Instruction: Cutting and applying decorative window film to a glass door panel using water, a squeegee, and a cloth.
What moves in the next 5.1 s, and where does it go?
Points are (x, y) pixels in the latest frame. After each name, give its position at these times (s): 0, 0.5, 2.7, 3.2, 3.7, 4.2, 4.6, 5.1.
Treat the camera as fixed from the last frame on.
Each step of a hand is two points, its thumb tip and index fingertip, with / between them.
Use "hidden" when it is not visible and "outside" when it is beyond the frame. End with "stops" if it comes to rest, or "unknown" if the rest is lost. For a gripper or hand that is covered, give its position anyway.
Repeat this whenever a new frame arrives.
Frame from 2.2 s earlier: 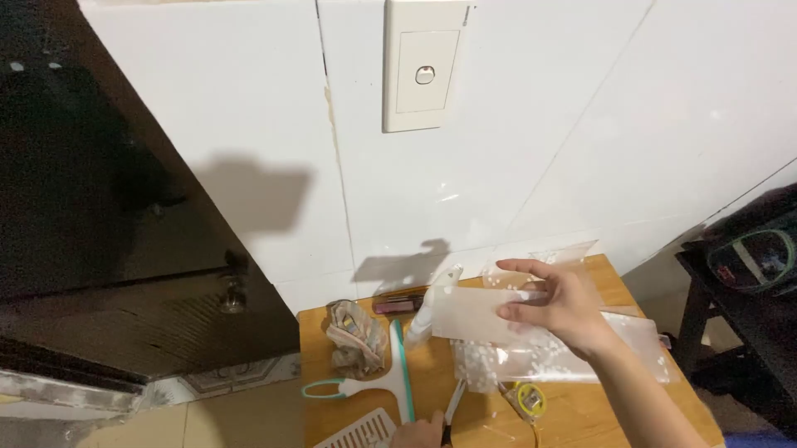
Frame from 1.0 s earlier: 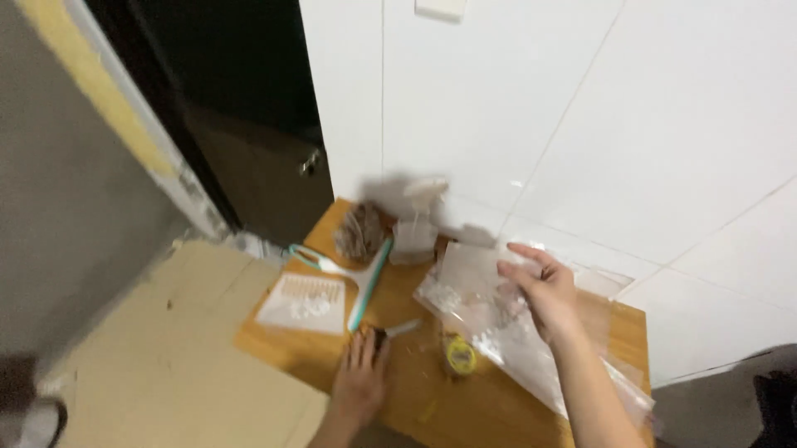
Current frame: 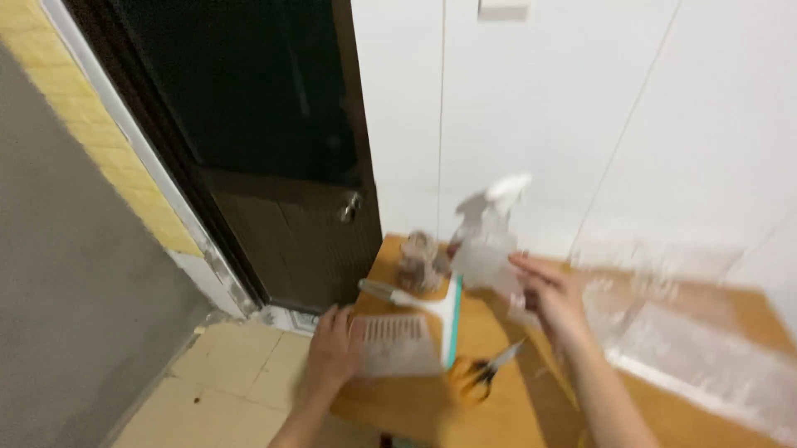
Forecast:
leaf-patterned film strip: (488, 268) (436, 281) hidden (399, 264) (421, 256) (438, 259) (451, 252) (471, 254)
white slotted plastic scraper: (394, 345) (397, 342) hidden hidden (419, 353) stops
striped cloth rag: (421, 261) (421, 261) (421, 261) (421, 261) (421, 261) (422, 256) (438, 256) (416, 255)
left hand: (363, 318)/(357, 310) (380, 347)/(358, 321) unknown
right hand: (523, 279)/(510, 257) (456, 290)/(452, 277) unknown

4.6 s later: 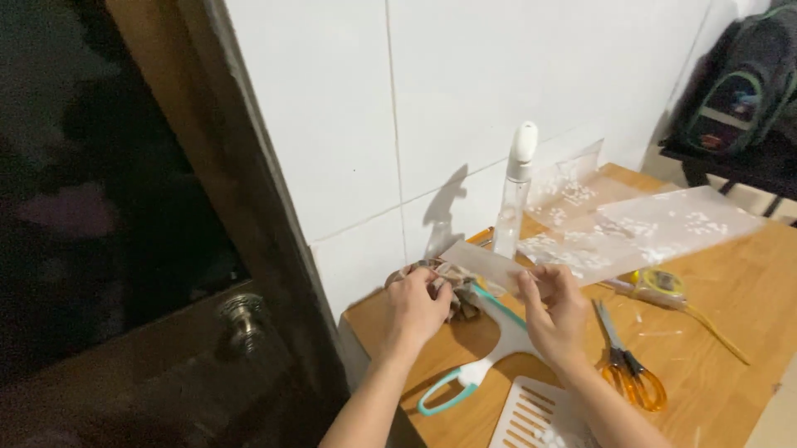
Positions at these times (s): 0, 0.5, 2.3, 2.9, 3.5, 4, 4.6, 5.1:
leaf-patterned film strip: (486, 264) (502, 252) outside hidden outside outside outside outside
striped cloth rag: (442, 289) (446, 308) outside hidden hidden hidden hidden hidden
clear spray bottle with white nozzle: (513, 199) (510, 218) (140, 313) outside outside outside hidden hidden
left hand: (448, 285)/(438, 281) (449, 351)/(448, 337) outside unknown
right hand: (521, 273)/(528, 272) (519, 229)/(514, 219) (65, 342)/(44, 330) unknown

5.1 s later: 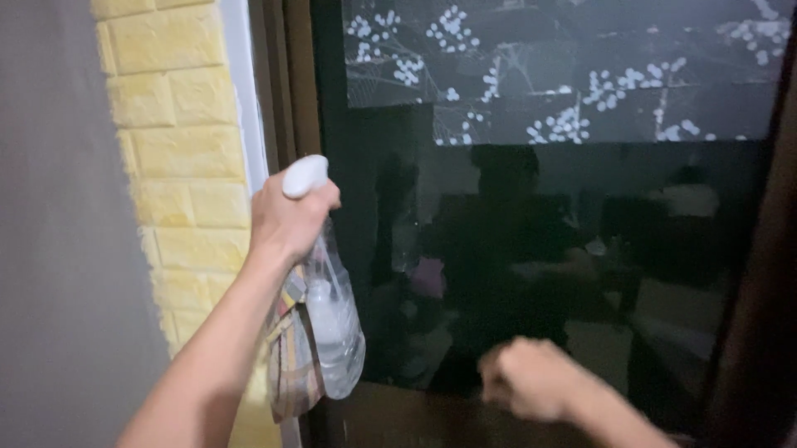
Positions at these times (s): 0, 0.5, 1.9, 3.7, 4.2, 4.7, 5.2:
leaf-patterned film strip: (492, 337) outside hidden hidden (474, 259) (487, 224) (448, 198)
white slotted plastic scraper: hidden hidden hidden hidden (570, 345) (579, 306) (543, 275)
striped cloth rag: (291, 355) outside outside (404, 397) (415, 348) (376, 327) (363, 291)
clear spray bottle with white nozzle: (326, 284) (443, 356) hidden hidden hidden hidden hidden
film piece with white dot cluster: hidden hidden hidden hidden hidden (575, 300) (540, 268)
left hand: (336, 190)/(315, 187) (471, 264)/(442, 268) (566, 400)/(584, 379) (404, 367)/(415, 343) (431, 308)/(439, 310) (351, 270)/(342, 248) (355, 226)/(366, 201)
right hand: (503, 391)/(497, 395) outside unknown

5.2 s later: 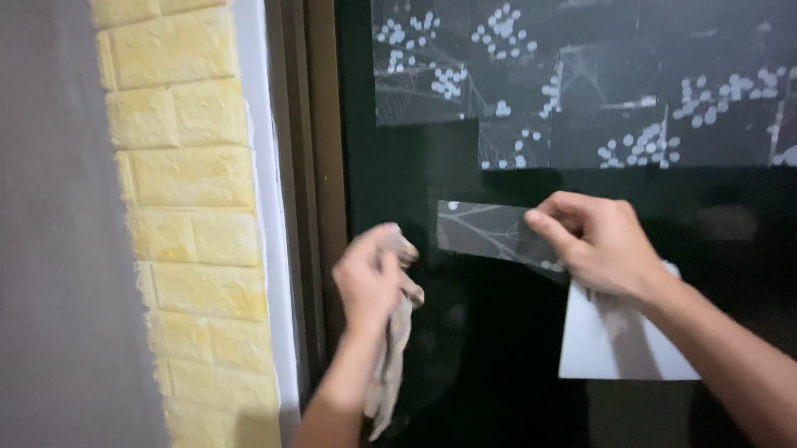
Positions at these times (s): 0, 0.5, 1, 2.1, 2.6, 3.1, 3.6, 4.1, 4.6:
leaf-patterned film strip: (498, 233) (459, 218) (455, 212) (419, 182) (407, 158) (414, 147) stops
white slotted plastic scraper: (625, 331) (562, 301) (570, 313) (549, 225) (560, 218) (544, 250) (524, 253) (519, 248) (519, 246)
striped cloth rag: (394, 336) (370, 308) (370, 302) (300, 300) (349, 293) (354, 274) (350, 264) (347, 271) (352, 275)
film piece with white dot cluster: (620, 321) hidden hidden (588, 165) (583, 160) (551, 187) (537, 193) stops
left hand: (385, 260)/(397, 232) (423, 208)/(427, 205) (423, 206)/(426, 206) (367, 187)/(363, 169) (374, 162)/(378, 162) (386, 151)/(387, 148) (391, 162)/(363, 128) (395, 178)/(383, 153) (401, 176)/(399, 156)
right hand: (532, 218)/(526, 229) (485, 201)/(485, 210) (483, 222)/(484, 220) (480, 169)/(473, 179) (466, 175)/(454, 166) (452, 206)/(443, 168) (441, 205)/(437, 157) (434, 205)/(441, 157) (437, 206)/(447, 157)

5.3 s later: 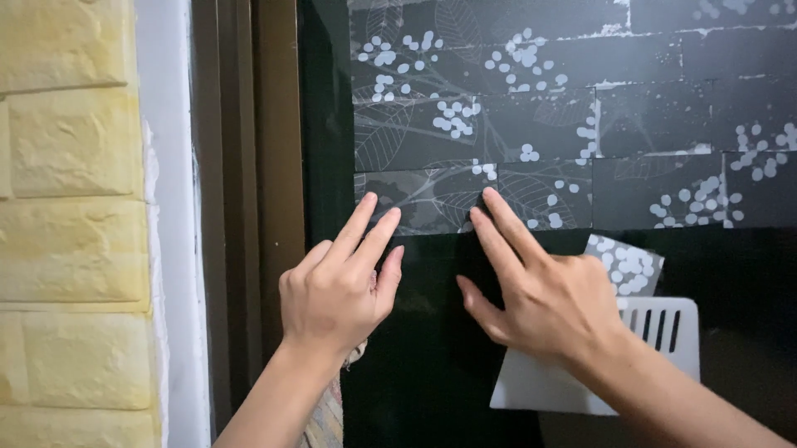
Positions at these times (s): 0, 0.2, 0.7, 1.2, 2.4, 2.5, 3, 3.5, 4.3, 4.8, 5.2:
leaf-patterned film strip: (426, 199) (423, 200) (411, 205) (419, 192) (436, 187) stops
white slotted plastic scraper: (600, 357) (604, 344) (597, 346) (607, 351) (599, 367) (598, 401) outside (399, 268) (406, 218) (439, 240) (329, 220)
striped cloth rag: (329, 417) (329, 417) (320, 431) (320, 426) (309, 431) outside outside outside outside outside outside
film piece with white dot cluster: (623, 266) (625, 250) (623, 253) (634, 253) (633, 259) (649, 273) (751, 349) (777, 443) (664, 280) (669, 272) (678, 270)
left hand: (395, 244)/(397, 215) (397, 246)/(397, 216) (395, 248)/(394, 217) (394, 249)/(389, 217) (401, 256)/(397, 201) (388, 276)/(388, 229) outside (400, 393)/(371, 360) (405, 287)/(393, 324) (436, 295)/(416, 338) (363, 284)/(353, 326)
right hand: (454, 278)/(475, 210) (449, 270)/(472, 195) (450, 265)/(470, 189) (453, 268)/(473, 188) (450, 271)/(454, 199) (459, 284)/(462, 216) (477, 416)/(506, 381) (581, 235)/(573, 218) (500, 250)/(479, 188) (504, 256)/(494, 186) (515, 252)/(497, 186)

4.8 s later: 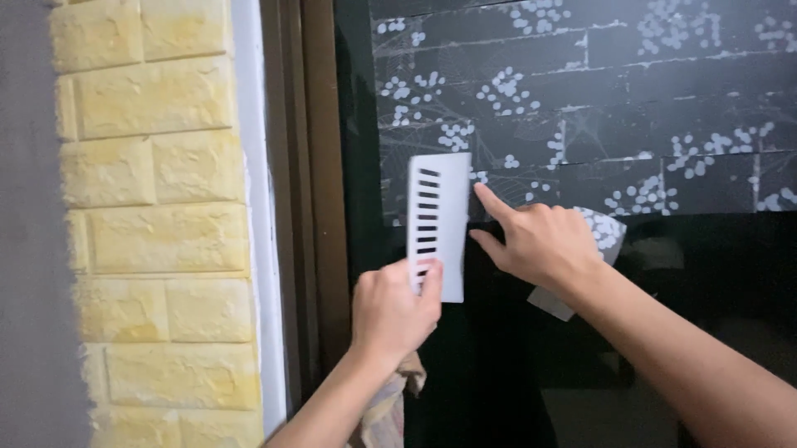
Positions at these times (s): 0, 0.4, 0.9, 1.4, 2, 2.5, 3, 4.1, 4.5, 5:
white slotted plastic scraper: (438, 227) (367, 215) (340, 211) (456, 217) (434, 242) (505, 243) (421, 259) (429, 244) (422, 249) (415, 248)
striped cloth rag: (389, 404) (343, 408) (345, 396) (358, 363) (331, 436) (334, 424) (342, 404) (388, 363) hidden hidden
film piece with white dot cluster: (593, 245) (598, 244) (604, 237) (535, 324) (487, 292) (563, 303) (459, 333) (652, 250) (642, 232) (628, 202)
left hand: (437, 262)/(424, 291) (389, 255)/(383, 284) (349, 247)/(348, 276) (443, 282)/(438, 241) (422, 293)/(389, 240) (413, 299)/(384, 245) (420, 304)/(382, 243) (420, 246)/(417, 246) (410, 251)/(415, 257) (405, 262)/(404, 259)
right hand: (485, 237)/(479, 189) (492, 234)/(480, 189) (496, 231)/(485, 186) (462, 207)/(455, 209) (441, 205)/(454, 216) (510, 209)/(518, 213) (424, 230)/(426, 233) (533, 249)/(533, 195) (533, 255)/(531, 200) (514, 229)/(510, 201)

